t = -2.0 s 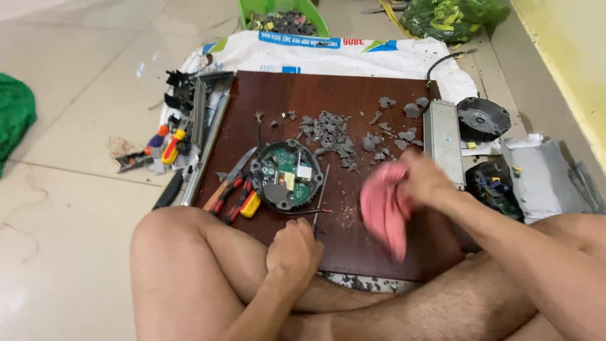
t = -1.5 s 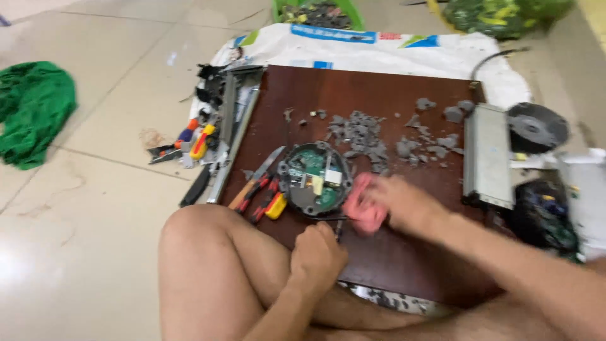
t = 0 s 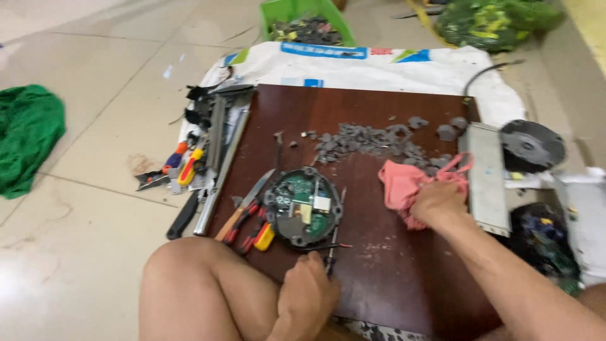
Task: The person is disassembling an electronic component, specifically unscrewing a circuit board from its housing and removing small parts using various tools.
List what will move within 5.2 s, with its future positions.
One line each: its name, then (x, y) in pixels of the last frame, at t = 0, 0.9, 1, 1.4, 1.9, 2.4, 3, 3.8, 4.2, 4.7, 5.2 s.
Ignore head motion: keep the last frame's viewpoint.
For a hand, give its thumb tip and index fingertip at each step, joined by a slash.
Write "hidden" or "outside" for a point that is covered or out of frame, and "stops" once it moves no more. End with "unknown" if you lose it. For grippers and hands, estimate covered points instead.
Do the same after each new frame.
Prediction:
pink cloth: (417, 186) (418, 180) (448, 161) outside outside stops
round black housing with green circuit board: (303, 208) (303, 208) (303, 208) (303, 208) (303, 208) (318, 210) (396, 236) (398, 233) (403, 244) (410, 234) (415, 231)
long screwdriver with dark handle: (333, 242) (343, 244) (347, 242) (351, 251) (359, 267) (328, 285) outside (380, 305) (390, 304) (402, 303) (393, 297)
left hand: (326, 278)/(317, 270) (332, 283)/(323, 273) (332, 287)/(324, 277) (335, 288)/(325, 277) (348, 292)/(335, 289) (302, 304)/(319, 301) outside (358, 321)/(366, 314) (361, 307)/(345, 286) outside/(386, 329) (371, 301)/(378, 299)
right hand: (423, 204)/(432, 206) (438, 183)/(437, 156) (473, 164)/(451, 153) outside (426, 219)/(418, 208) (354, 207)/(350, 207) (432, 274)/(447, 246) (406, 228)/(425, 211) (412, 238)/(433, 221) (431, 226)/(451, 208) (428, 226)/(452, 217)

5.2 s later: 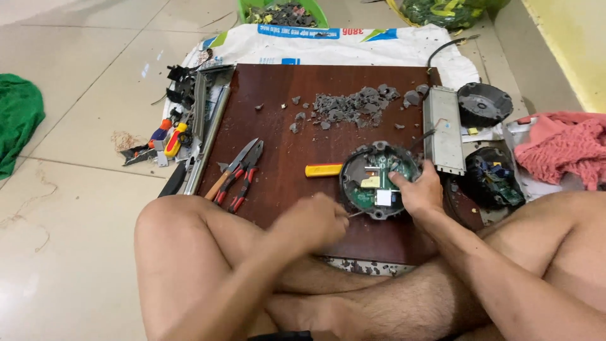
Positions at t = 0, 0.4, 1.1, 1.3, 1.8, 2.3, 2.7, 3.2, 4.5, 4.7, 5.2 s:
round black housing with green circuit board: (380, 180) (375, 179) (384, 178) (379, 178) (383, 175) (384, 175) (402, 185) (375, 178) (378, 182) stops
long screwdriver with dark handle: (356, 215) (348, 208) (366, 219) (358, 214) (358, 213) hidden hidden hidden (366, 221) stops
left hand: (339, 217)/(345, 221) (323, 213)/(331, 217) (362, 260)/(360, 249) (350, 237)/(348, 237) (345, 228)/(344, 228) (345, 203)/(347, 205) (395, 187)/(389, 189) (366, 241)/(373, 248) (342, 242)/(340, 241) (363, 228)/(370, 233) (366, 253)/(361, 254)
right hand: (390, 174)/(410, 167) (383, 173)/(401, 168) (401, 177)/(417, 170) (395, 178)/(416, 174) (395, 170)/(414, 168) (395, 170)/(415, 169) (390, 168)/(406, 165) (389, 171)/(412, 162) (398, 180)/(411, 175) (402, 153)/(411, 162) (411, 154)/(410, 165)

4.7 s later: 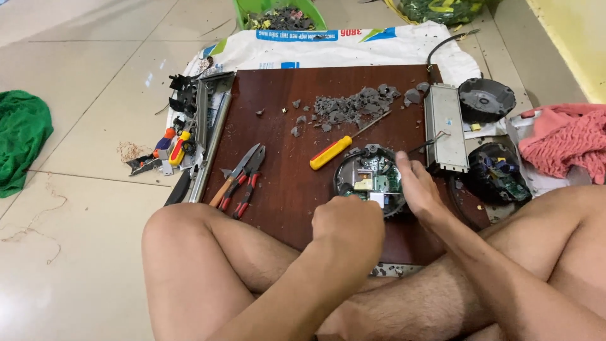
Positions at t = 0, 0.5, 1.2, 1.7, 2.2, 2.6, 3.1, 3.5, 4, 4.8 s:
round black housing with green circuit board: (372, 182) (374, 183) (373, 191) (375, 187) (373, 186) (364, 193) (366, 194) (353, 193) stops
long screwdriver with dark handle: (363, 222) (365, 224) (367, 226) (372, 217) (373, 218) (374, 218) (357, 222) (342, 212) (321, 209) (326, 206)
left hand: (360, 229)/(367, 233) (364, 254)/(360, 255) (340, 240)/(353, 235) (362, 248)/(358, 252) (382, 233)/(386, 244) (352, 244)/(351, 245) (339, 232)/(341, 233) (324, 224)/(330, 221) (312, 227)/(313, 216) (313, 226)/(318, 222)
right hand: (397, 153)/(407, 162) (406, 154)/(407, 165) (406, 160)/(405, 166) (409, 161)/(406, 170) (405, 160)/(404, 166) (404, 163)/(400, 171) (399, 162)/(397, 170) (384, 183)/(388, 182) (376, 221)/(388, 218) (377, 223)/(383, 220)

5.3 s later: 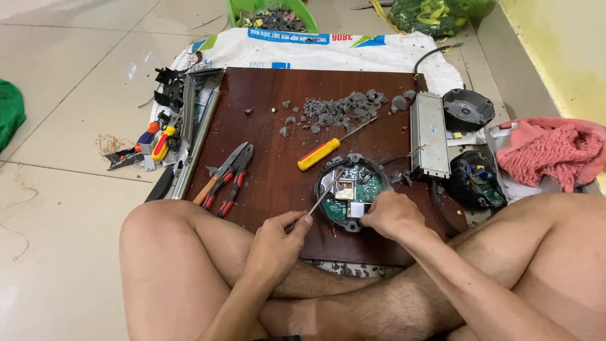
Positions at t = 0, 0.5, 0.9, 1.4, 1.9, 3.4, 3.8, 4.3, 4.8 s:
long screwdriver with dark handle: (317, 204) (319, 210) (323, 219) (330, 211) (320, 199) (318, 214) (307, 210) (317, 198) (314, 196)
small blue electronic component: hidden hidden (421, 156) (370, 128) (370, 128) hidden hidden hidden hidden
left hand: (304, 221)/(307, 221) (308, 227)/(311, 228) (310, 238)/(316, 224) (313, 228)/(318, 223) (311, 213)/(318, 210) (309, 232)/(308, 224) (294, 231)/(301, 229) (300, 212)/(309, 215) (296, 213)/(308, 210)
right hand: (364, 222)/(372, 219) (415, 168)/(417, 171) (409, 157)/(416, 150) (384, 189)/(391, 188) (379, 146)/(377, 145) (460, 156)/(478, 145) (367, 187)/(384, 183) (369, 193)/(375, 178) (368, 163)/(391, 165)

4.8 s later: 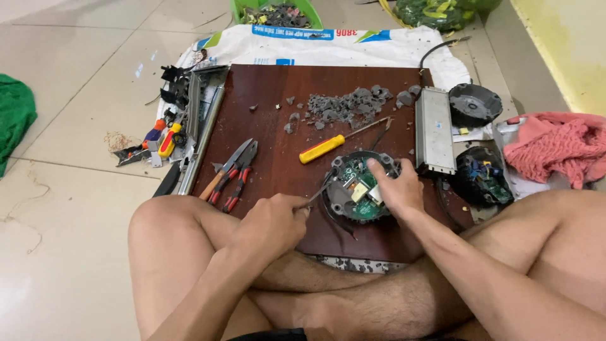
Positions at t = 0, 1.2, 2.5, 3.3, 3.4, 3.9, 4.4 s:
round black housing with green circuit board: (361, 188) (375, 194) (374, 196) (381, 194) (377, 197) (382, 201) (380, 201)
long screwdriver with dark handle: (314, 197) (332, 226) hidden (343, 225) stops
left hand: (296, 214)/(309, 210) (317, 263)/(321, 240) (342, 231)/(338, 233) (331, 262)/(334, 242) (324, 257)/(330, 236) (323, 237)/(331, 230) (314, 274)/(324, 234)
right hand: (371, 163)/(394, 165) (386, 177)/(392, 182) (381, 182)/(402, 158) (388, 176)/(397, 169) (383, 178)/(397, 180) (365, 161)/(390, 186) (366, 163)/(392, 188)

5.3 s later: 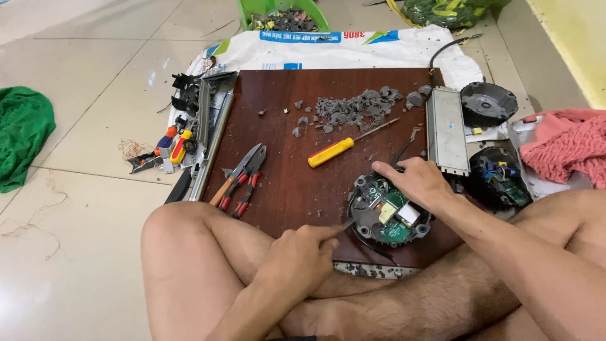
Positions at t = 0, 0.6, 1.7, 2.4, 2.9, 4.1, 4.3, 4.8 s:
round black housing with green circuit board: (389, 208) (393, 212) (397, 215) (384, 197) (387, 188) (385, 199) (386, 201) (397, 199)
long screwdriver with dark handle: (347, 224) (351, 221) hidden (345, 225) (351, 212) (346, 225) (343, 227) (355, 227)
left hand: (328, 247)/(339, 233) (332, 237)/(340, 237) (358, 218)/(348, 207) (334, 249)/(340, 232) (335, 237)/(342, 222) (330, 248)/(333, 254) (330, 244)/(335, 250) (330, 260)/(343, 239)
right hand: (376, 167)/(398, 186) (377, 166)/(391, 179) (371, 171)/(395, 178) (394, 156)/(407, 163) (399, 148)/(415, 157) (393, 162)/(410, 171) (391, 163)/(409, 174) (398, 160)/(415, 183)

